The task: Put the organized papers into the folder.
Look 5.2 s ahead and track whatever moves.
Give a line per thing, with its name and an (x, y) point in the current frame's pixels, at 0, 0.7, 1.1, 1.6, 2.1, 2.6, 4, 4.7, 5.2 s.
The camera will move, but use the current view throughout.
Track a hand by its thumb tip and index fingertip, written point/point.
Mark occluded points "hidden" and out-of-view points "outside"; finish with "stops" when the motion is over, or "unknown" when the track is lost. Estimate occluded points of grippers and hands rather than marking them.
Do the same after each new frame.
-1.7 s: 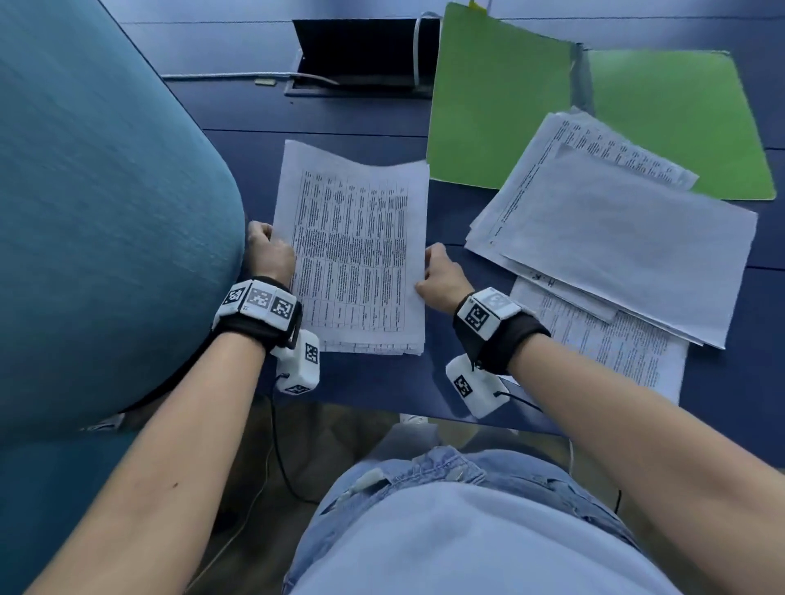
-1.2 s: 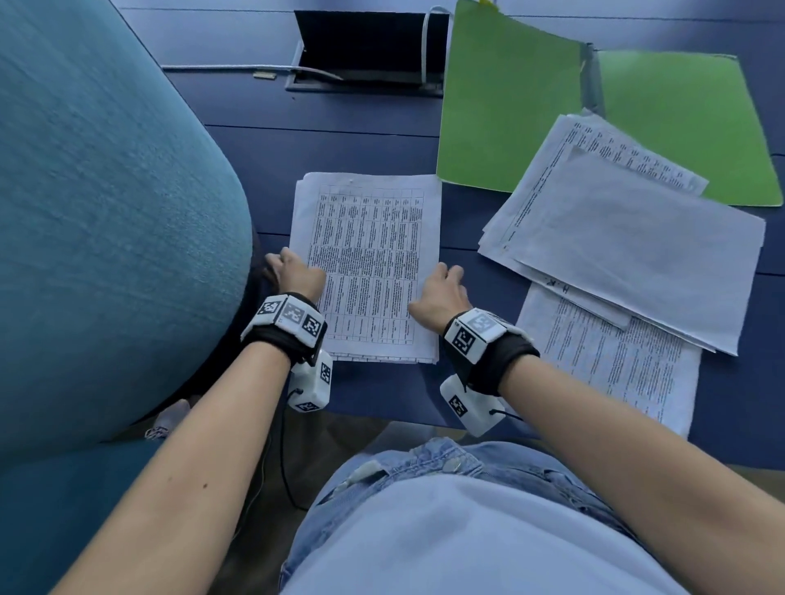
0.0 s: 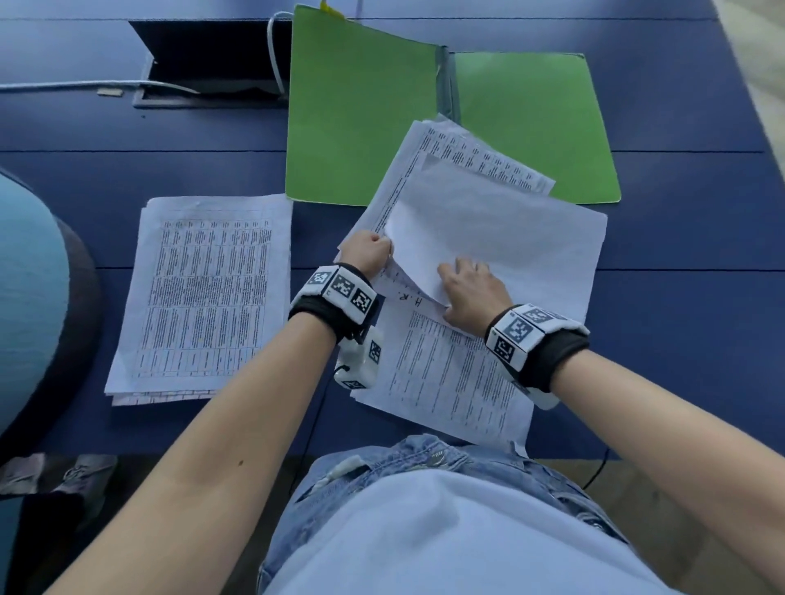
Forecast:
printed sheets marked I.T.: (497, 239) (517, 245) (480, 239) (478, 231) (494, 233) (432, 178) (421, 275) (421, 282) (443, 231)
left hand: (386, 245)/(389, 256) (412, 227)/(411, 233) (353, 231)/(352, 195) (425, 250)/(411, 233) (435, 209)/(430, 205) (381, 155)/(343, 162) (353, 281)/(338, 237) (358, 278)/(365, 277) (349, 196)/(350, 182)
right hand: (445, 301)/(446, 274) (439, 265)/(452, 260) (456, 238)/(457, 252) (434, 229)/(433, 249) (443, 292)/(450, 267) (487, 198)/(494, 162) (470, 293)/(493, 254) (461, 296)/(485, 248) (493, 240)/(492, 241)

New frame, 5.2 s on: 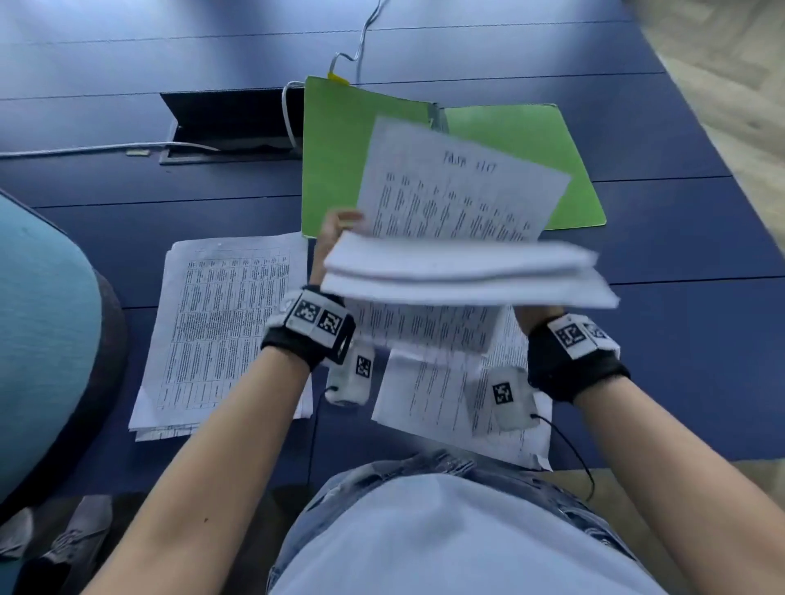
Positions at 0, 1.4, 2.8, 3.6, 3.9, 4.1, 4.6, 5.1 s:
printed sheets marked I.T.: (454, 252) (407, 216) (238, 329) (227, 331) stops
printed sheets marked H.R.: (500, 189) (500, 189) (500, 189) (441, 249) (457, 269) (463, 292) (500, 367) (529, 342)
left hand: (367, 227)/(367, 215) (346, 220)/(340, 206) (192, 326)/(157, 317) (385, 280)/(362, 271) (382, 275)/(401, 261) (386, 272)/(402, 267) (421, 284)/(413, 302) (443, 308)/(427, 308)
right hand: (498, 259)/(498, 260) (450, 213)/(460, 206) (299, 348)/(301, 332) (464, 326)/(457, 298) (471, 299)/(470, 258) (456, 285)/(458, 218) (489, 296)/(472, 295) (583, 304)/(592, 301)

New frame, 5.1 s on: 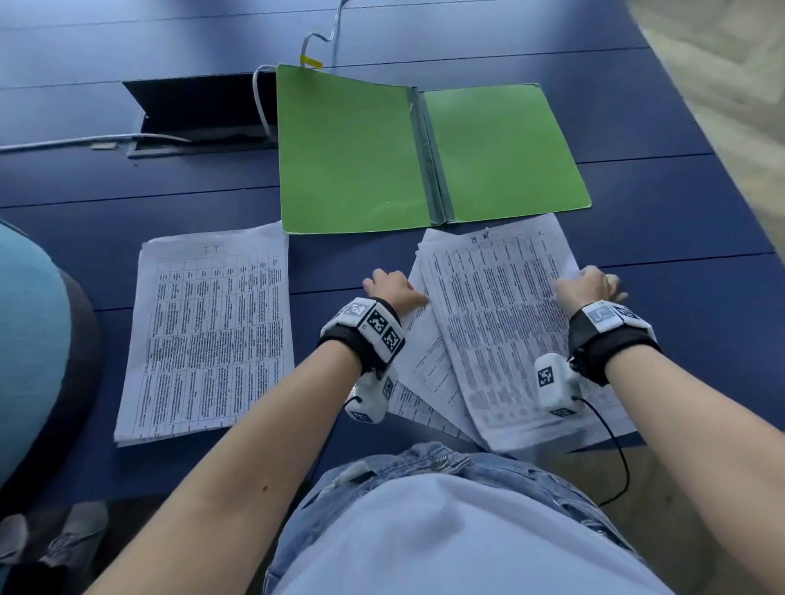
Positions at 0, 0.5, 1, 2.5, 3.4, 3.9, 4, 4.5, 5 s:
printed sheets marked H.R.: (513, 329) (415, 312) (414, 338) (418, 334) (439, 294) (436, 318) (436, 318) (445, 331) (437, 328)
left hand: (427, 298)/(411, 298) (359, 277)/(329, 270) (346, 307)/(369, 316) (312, 268)/(315, 270) (333, 264)/(339, 262) (383, 282)/(364, 265) (383, 287)/(369, 264) (387, 309)/(393, 306) (368, 294)/(385, 279)
right hand: (567, 288)/(577, 285) (452, 264)/(449, 262) (473, 289)/(469, 276) (485, 274)/(485, 276) (511, 273)/(501, 258) (500, 285)/(505, 271) (498, 288)/(504, 269) (484, 285)/(500, 256) (480, 294)/(480, 271)

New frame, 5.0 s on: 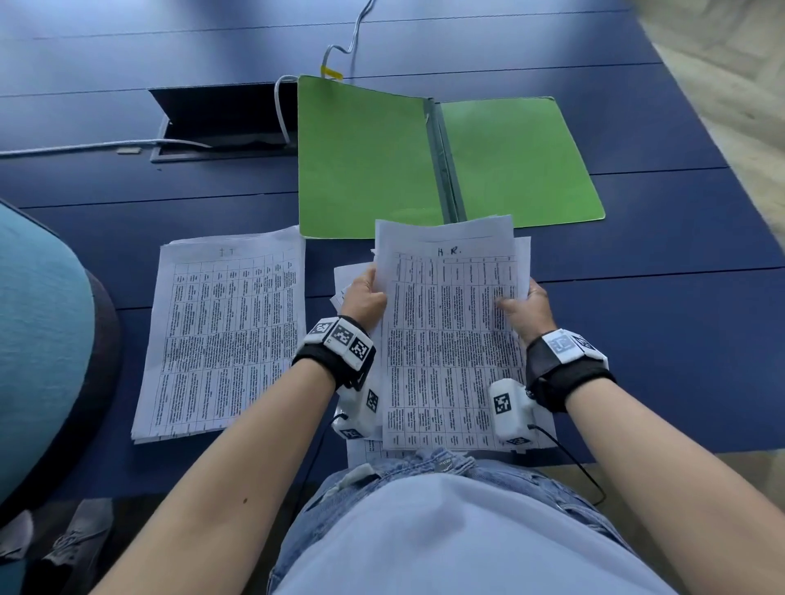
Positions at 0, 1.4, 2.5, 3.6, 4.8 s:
printed sheets marked H.R.: (451, 334) (438, 202) (469, 251) (461, 183) (446, 355)
printed task list sheets: (365, 451) (365, 451) (365, 451) (365, 451) (356, 318)
left hand: (383, 299)/(399, 285) (392, 326)/(336, 286) (424, 204)/(412, 180) (400, 99)/(391, 134) (331, 283)/(334, 282)
right hand: (493, 302)/(493, 279) (501, 202)/(518, 230) (501, 187)/(468, 191) (518, 140)/(512, 138) (506, 324)/(496, 303)

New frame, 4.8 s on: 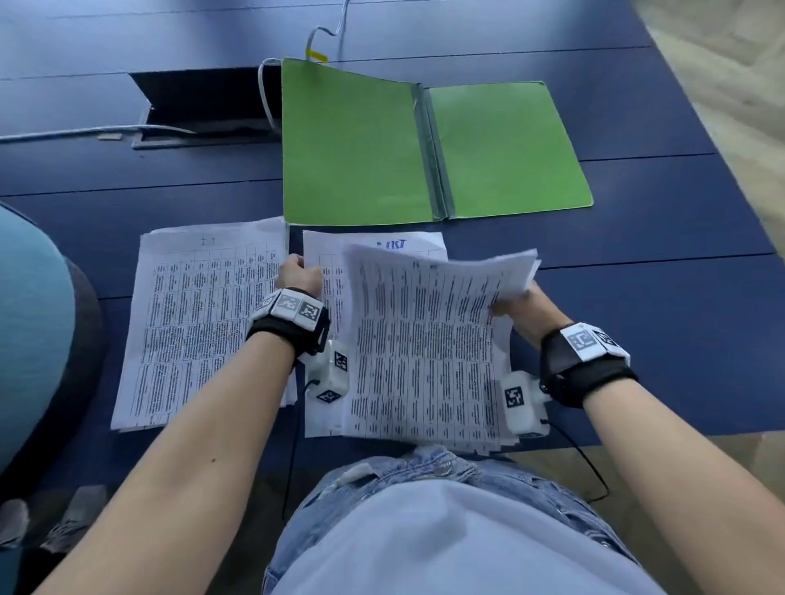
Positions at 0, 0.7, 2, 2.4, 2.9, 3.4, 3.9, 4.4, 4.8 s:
printed sheets marked H.R.: (429, 343) (416, 262) (377, 174) (230, 226) (213, 325) (280, 339) (376, 261) (506, 118) (521, 171)
left hand: (314, 272)/(317, 270) (354, 242)/(353, 234) (303, 191)/(300, 174) (129, 180)/(136, 173) (170, 303)/(106, 302) (246, 311)/(190, 315) (337, 234)/(303, 260) (414, 82)/(391, 63) (441, 120)/(426, 97)
right hand: (489, 313)/(479, 291) (467, 230)/(500, 206) (452, 187)/(468, 176) (301, 236)/(317, 248) (263, 315)/(272, 303) (313, 317)/(335, 310) (436, 265)/(433, 238) (598, 110)/(678, 48) (599, 122)/(624, 120)

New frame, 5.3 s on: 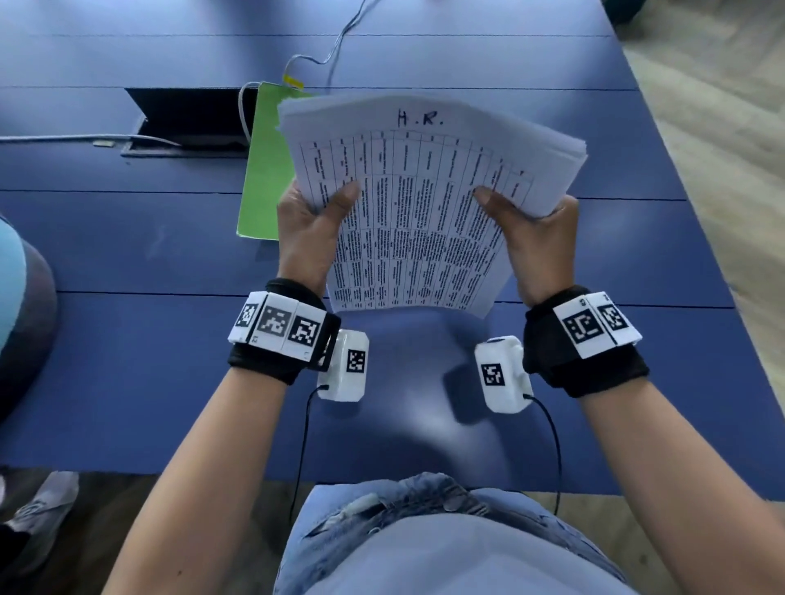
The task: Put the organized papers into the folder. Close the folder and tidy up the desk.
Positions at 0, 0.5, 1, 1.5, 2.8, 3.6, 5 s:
green folder: (264, 178) (264, 178) (264, 178) (264, 178) (386, 191) (358, 284) (312, 295)
printed sheets marked H.R.: (423, 206) (445, 201) (446, 159) (461, 144) (405, 175) (374, 282) (427, 205)
left hand: (359, 189)/(350, 165) (390, 176)/(386, 158) (372, 125)/(362, 99) (384, 120)/(377, 94) (280, 165)/(234, 159) (212, 271)/(207, 270) (369, 242)/(371, 233)
right hand: (476, 192)/(492, 179) (491, 208)/(504, 189) (502, 148)/(517, 140) (506, 153)/(524, 136) (444, 201)/(444, 202) (409, 312)/(420, 313) (446, 263)/(464, 254)

